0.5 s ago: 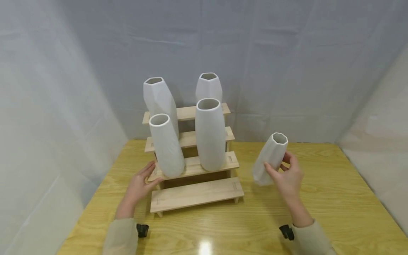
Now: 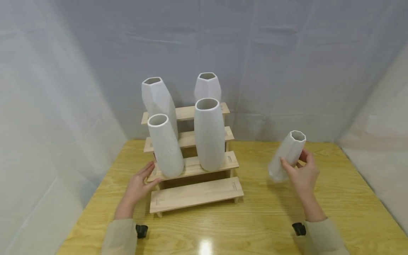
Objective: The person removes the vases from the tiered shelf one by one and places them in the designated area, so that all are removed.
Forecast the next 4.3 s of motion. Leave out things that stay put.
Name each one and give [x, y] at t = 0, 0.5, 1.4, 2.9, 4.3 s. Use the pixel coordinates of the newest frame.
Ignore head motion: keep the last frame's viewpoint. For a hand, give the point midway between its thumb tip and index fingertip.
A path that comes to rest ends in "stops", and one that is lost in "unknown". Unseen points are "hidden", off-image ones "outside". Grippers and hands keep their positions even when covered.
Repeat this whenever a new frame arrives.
small white fluted vase: [287, 157] [298, 154] [309, 147] [314, 149] [314, 149]
right hand: [282, 153] [293, 150] [304, 143] [309, 144] [299, 152]

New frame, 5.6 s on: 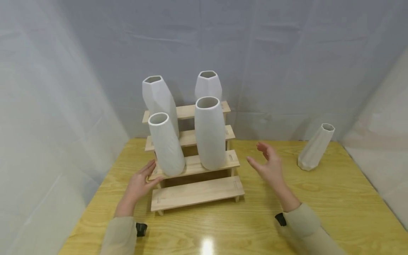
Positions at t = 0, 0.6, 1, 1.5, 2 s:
right hand: [246, 151] [221, 148] [213, 144] [209, 141] [208, 141]

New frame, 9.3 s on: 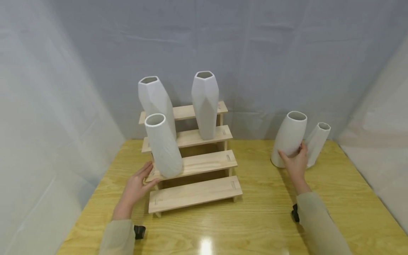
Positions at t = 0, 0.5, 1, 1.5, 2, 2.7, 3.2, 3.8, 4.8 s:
right hand: [282, 146] [283, 148] [265, 148] [232, 146] [198, 145] [166, 143] [159, 141] stops

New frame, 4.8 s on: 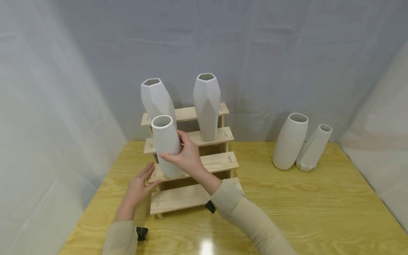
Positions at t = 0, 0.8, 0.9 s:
medium white textured vase: [167, 147] [192, 142] [198, 142]
right hand: [163, 142] [187, 139] [191, 138]

